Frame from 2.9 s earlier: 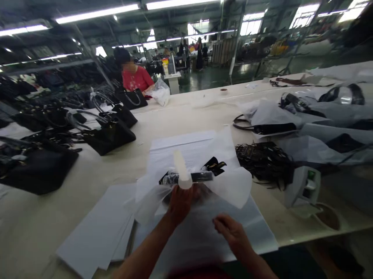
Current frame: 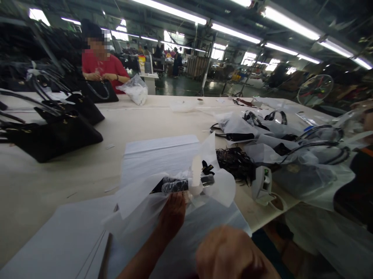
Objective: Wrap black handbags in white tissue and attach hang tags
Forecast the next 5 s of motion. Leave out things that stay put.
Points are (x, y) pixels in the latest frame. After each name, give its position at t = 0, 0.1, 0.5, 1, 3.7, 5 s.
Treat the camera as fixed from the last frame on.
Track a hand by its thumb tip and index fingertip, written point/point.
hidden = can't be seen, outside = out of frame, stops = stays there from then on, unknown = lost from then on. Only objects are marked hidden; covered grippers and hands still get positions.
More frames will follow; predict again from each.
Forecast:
black handbag wrapped in white tissue: (182, 192) (183, 192) (184, 189) (176, 187) (178, 193) (178, 193)
black hang tag with cord: hidden hidden hidden hidden (283, 146) (247, 196)

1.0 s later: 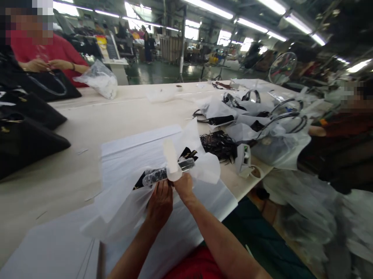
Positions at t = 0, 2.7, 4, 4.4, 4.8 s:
black hang tag with cord: hidden (256, 122) (227, 173) (222, 174) (215, 174)
right hand: (170, 173)/(171, 178) (261, 119)/(262, 123) (234, 156)/(234, 162) (231, 158)/(231, 163) (227, 161)/(225, 164)

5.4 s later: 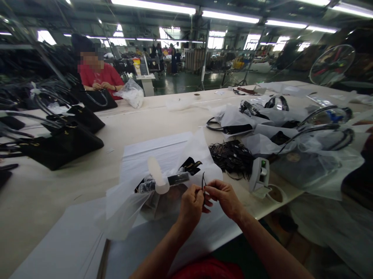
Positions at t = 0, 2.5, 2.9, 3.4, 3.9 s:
black hang tag with cord: (203, 190) (163, 205) (161, 209) (166, 210) (162, 211)
left hand: (204, 190)/(206, 193) (152, 184)/(152, 178) (147, 183)/(151, 179) (139, 184)/(146, 182) (143, 185)/(144, 186)
right hand: (205, 187)/(208, 192) (158, 188)/(159, 188) (154, 189)/(159, 194) (152, 198)/(156, 199) (156, 190)/(159, 198)

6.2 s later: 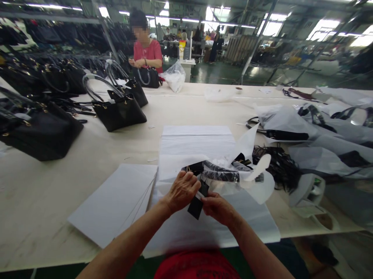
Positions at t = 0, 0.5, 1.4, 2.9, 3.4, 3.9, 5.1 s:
black hang tag with cord: (198, 201) (201, 187) (201, 192) (197, 177) (184, 209) (196, 204) (193, 203)
left hand: (197, 184)/(196, 188) (198, 190)/(197, 193) (202, 198)/(203, 192) (192, 181)/(191, 176) (180, 215)/(173, 216) (195, 211)/(188, 212) (194, 212)/(191, 214)
right hand: (201, 201)/(200, 199) (207, 187)/(208, 191) (205, 188)/(202, 187) (213, 177)/(209, 183) (209, 174)/(207, 182) (202, 171)/(200, 171) (197, 168)/(198, 170)

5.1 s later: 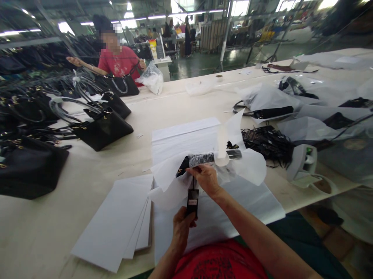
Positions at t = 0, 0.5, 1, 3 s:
black handbag wrapped in white tissue: (205, 167) (202, 173) (210, 170) (366, 54)
black hang tag with cord: (192, 203) (204, 196) (228, 195) outside
left hand: (195, 213)/(193, 214) (202, 205)/(197, 197) (226, 132)/(212, 133) unknown
right hand: (188, 168)/(190, 170) (211, 190)/(208, 188) (228, 212)/(222, 211) (359, 92)/(343, 91)

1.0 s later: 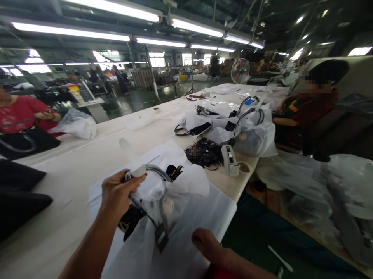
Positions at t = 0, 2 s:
black handbag wrapped in white tissue: (153, 213) (218, 96)
black hang tag with cord: (161, 238) (230, 101)
right hand: (195, 243)/(190, 246) (226, 113)/(220, 114)

